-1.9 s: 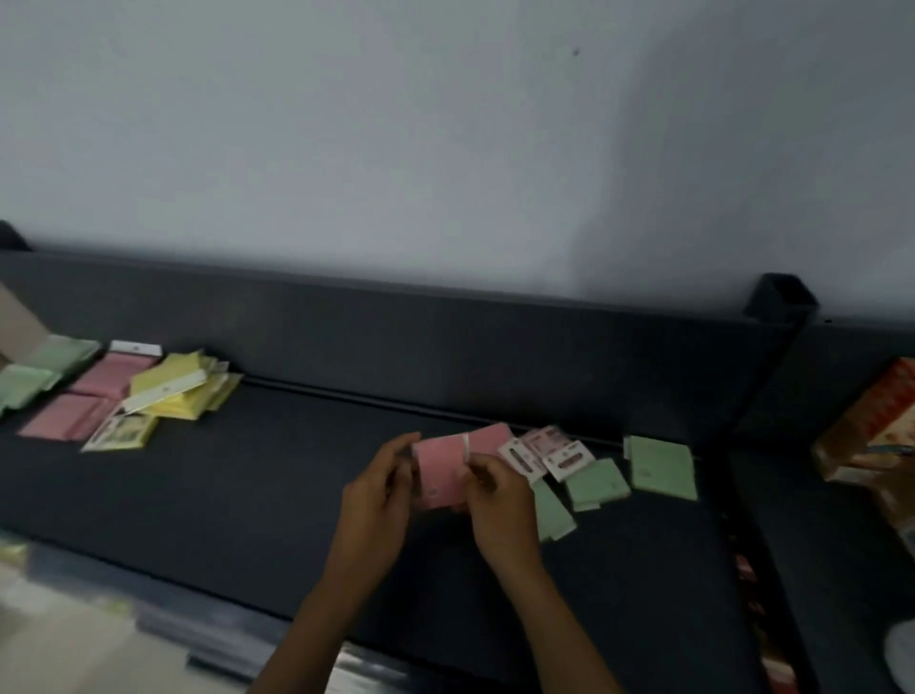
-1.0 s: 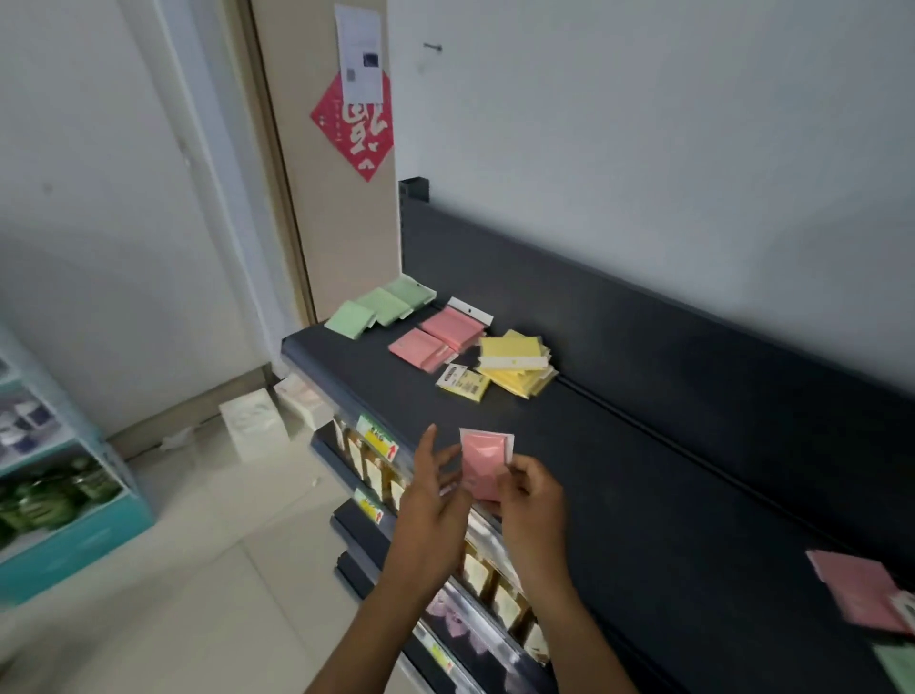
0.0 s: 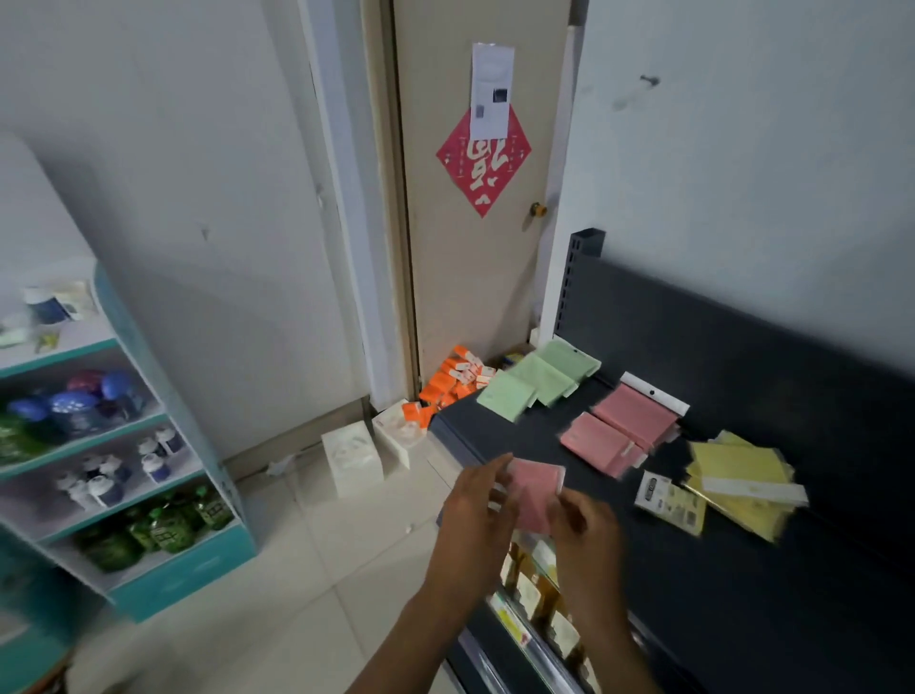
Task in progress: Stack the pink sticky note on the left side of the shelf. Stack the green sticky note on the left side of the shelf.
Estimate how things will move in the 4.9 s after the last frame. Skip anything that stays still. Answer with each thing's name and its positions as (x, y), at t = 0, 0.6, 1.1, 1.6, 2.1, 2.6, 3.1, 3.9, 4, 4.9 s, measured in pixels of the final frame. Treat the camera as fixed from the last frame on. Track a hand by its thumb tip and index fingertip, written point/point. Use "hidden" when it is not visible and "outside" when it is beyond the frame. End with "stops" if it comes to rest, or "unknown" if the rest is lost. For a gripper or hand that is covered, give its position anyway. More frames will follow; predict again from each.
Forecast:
small pink sticky note pack: (533, 495) (557, 427) (591, 440) (593, 436) stops
left hand: (517, 490)/(514, 455) (528, 429)/(546, 394) (562, 430)/(586, 409) (533, 386)/(546, 376) (603, 446)/(618, 443) (835, 625)/(892, 615) outside unknown
right hand: (551, 502)/(548, 498) (568, 439)/(581, 413) (587, 455)/(600, 441) (586, 432)/(609, 420) (625, 457)/(637, 447) (843, 643)/(855, 622) outside unknown

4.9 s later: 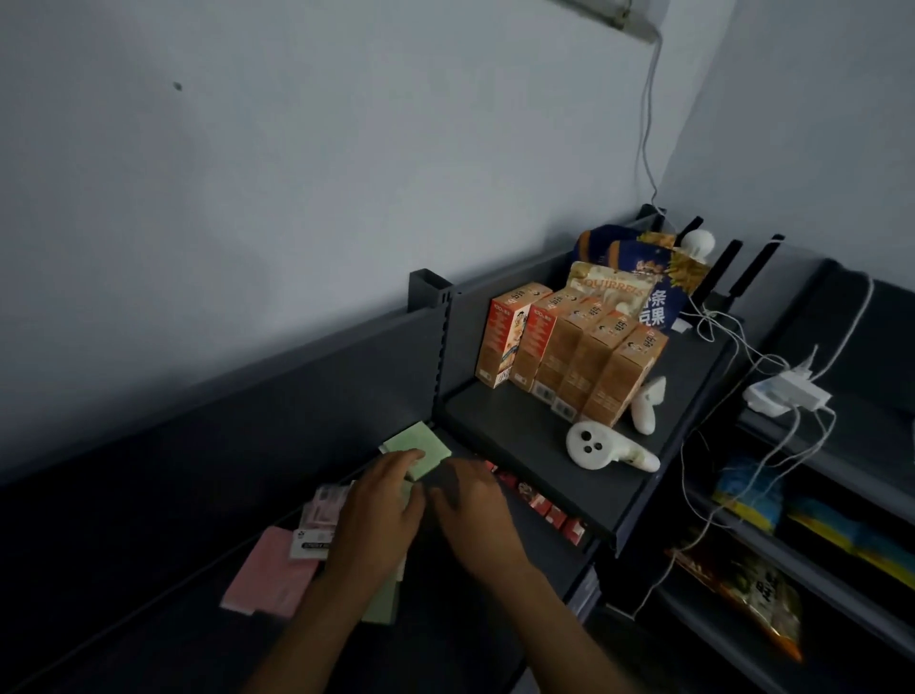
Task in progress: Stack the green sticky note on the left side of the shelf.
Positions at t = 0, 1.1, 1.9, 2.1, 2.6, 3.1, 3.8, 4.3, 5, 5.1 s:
square green sticky note pack: (417, 446) (443, 460) (445, 468) (419, 498) (282, 649) outside hidden hidden hidden hidden
left hand: (416, 487)/(423, 452) (432, 455)/(422, 426) (433, 447)/(433, 444) (395, 487)/(386, 473) (244, 682)/(221, 661) outside unknown
right hand: (433, 490)/(439, 463) (465, 438)/(447, 450) (457, 454)/(463, 428) (441, 470)/(440, 460) (293, 607)/(306, 594) outside unknown

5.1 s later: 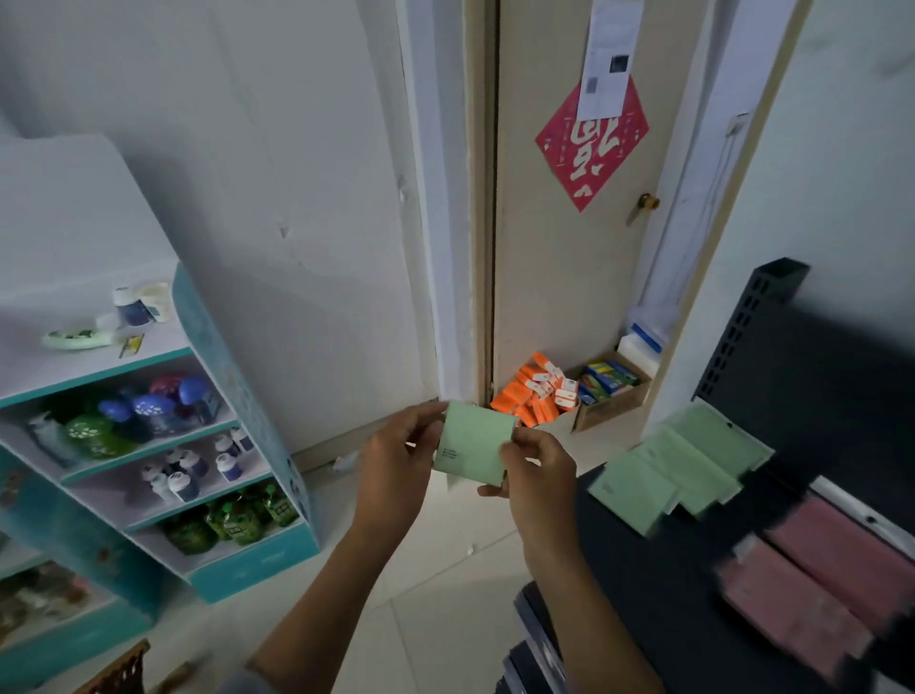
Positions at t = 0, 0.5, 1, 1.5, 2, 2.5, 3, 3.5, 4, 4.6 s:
square green sticky note pack: (476, 444) (648, 441) (690, 439) (692, 456) (688, 449) stops
left hand: (434, 423)/(449, 404) (616, 411)/(636, 390) (653, 407)/(668, 393) (668, 415)/(675, 415) (726, 462)/(738, 472) outside unknown
right hand: (507, 448)/(505, 433) (679, 445)/(686, 434) (717, 446)/(729, 437) (710, 475)/(723, 456) (733, 506)/(743, 487) outside unknown

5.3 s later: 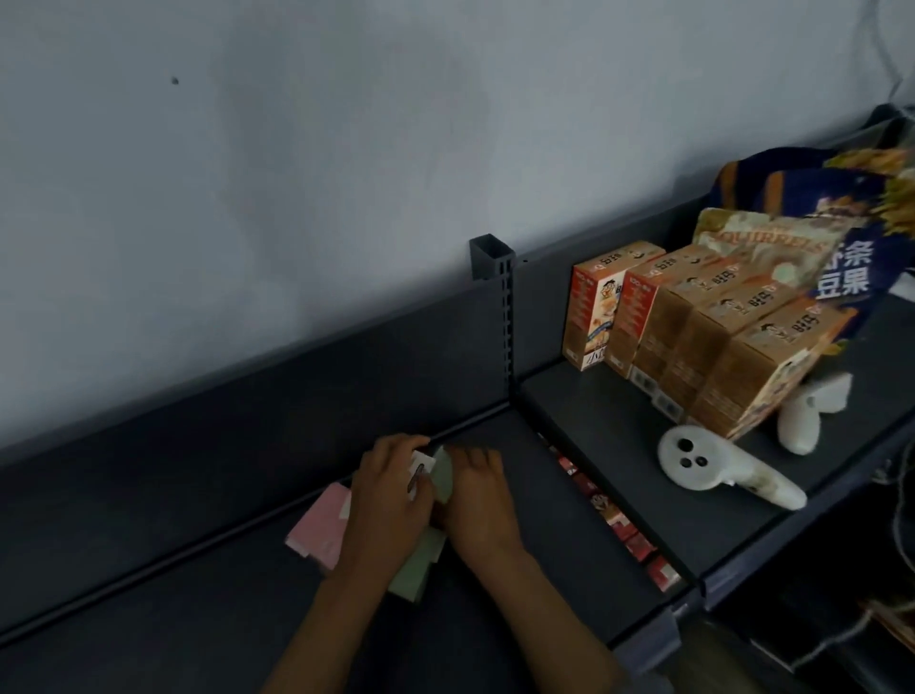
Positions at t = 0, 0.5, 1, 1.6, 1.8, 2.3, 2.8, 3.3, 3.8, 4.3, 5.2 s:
small green sticky note pack: (442, 474) (494, 458) (451, 466) (383, 523) (337, 552) outside outside hidden hidden hidden outside
left hand: (419, 481)/(429, 443) (479, 452)/(482, 419) (441, 451)/(442, 436) (361, 518)/(369, 504) (319, 573)/(313, 548) outside outside unknown
right hand: (428, 491)/(436, 473) (506, 429)/(485, 446) (470, 428)/(450, 465) (398, 486)/(395, 491) (353, 510)/(352, 517) outside outside unknown

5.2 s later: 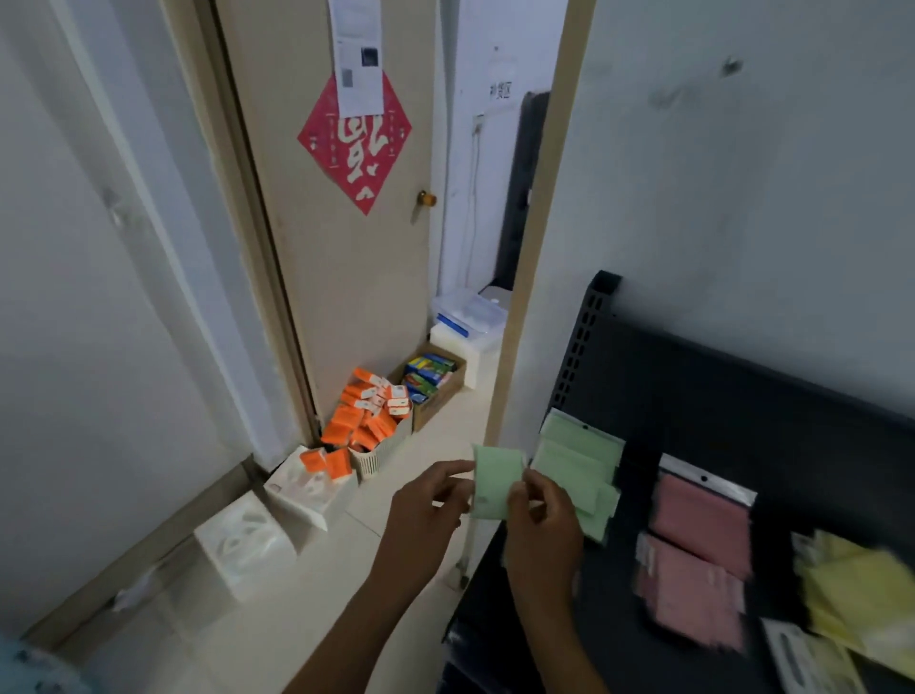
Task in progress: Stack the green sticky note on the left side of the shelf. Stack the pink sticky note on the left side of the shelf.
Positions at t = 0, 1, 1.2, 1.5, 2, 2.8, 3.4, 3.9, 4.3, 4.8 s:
small green sticky note pack: (497, 482) (556, 549) stops
left hand: (463, 484)/(476, 468) (531, 530)/(513, 541) (585, 553)/(574, 561) (696, 576)/(713, 560) outside outside unknown
right hand: (523, 485)/(523, 471) (573, 562)/(604, 555) (611, 579)/(643, 562) (732, 606)/(765, 585) outside outside unknown

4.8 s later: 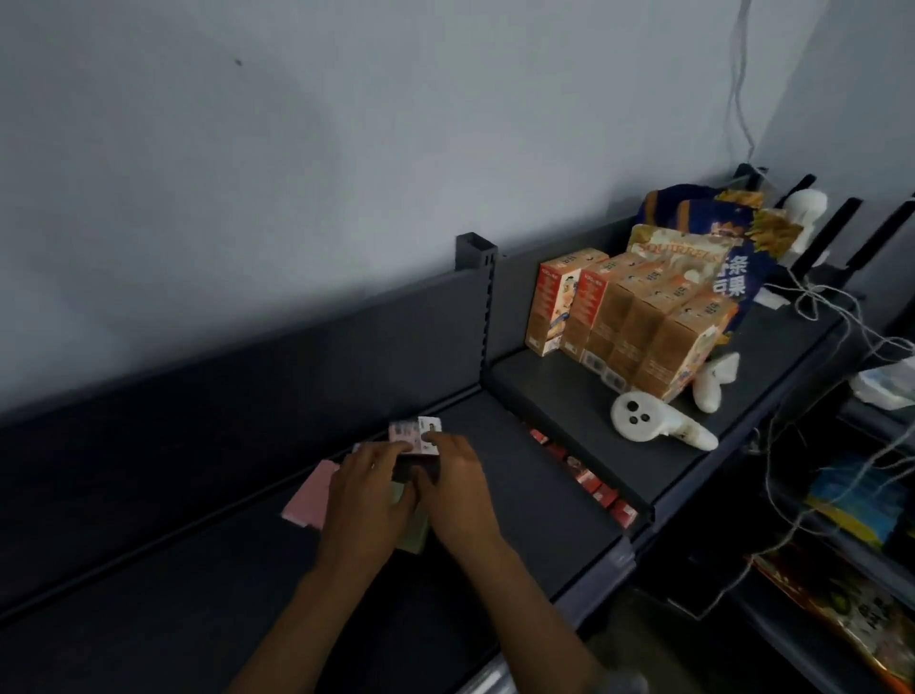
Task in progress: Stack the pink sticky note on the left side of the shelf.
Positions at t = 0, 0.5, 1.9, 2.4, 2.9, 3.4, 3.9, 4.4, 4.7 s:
small pink sticky note pack: (415, 436) (402, 431) (375, 468) (188, 639) outside hidden hidden hidden hidden
left hand: (414, 483)/(411, 450) (394, 455)/(394, 422) (375, 469)/(338, 446) (177, 653)/(104, 644) outside unknown
right hand: (420, 469)/(420, 440) (419, 446)/(403, 432) (391, 445)/(390, 448) (207, 597)/(205, 601) outside unknown

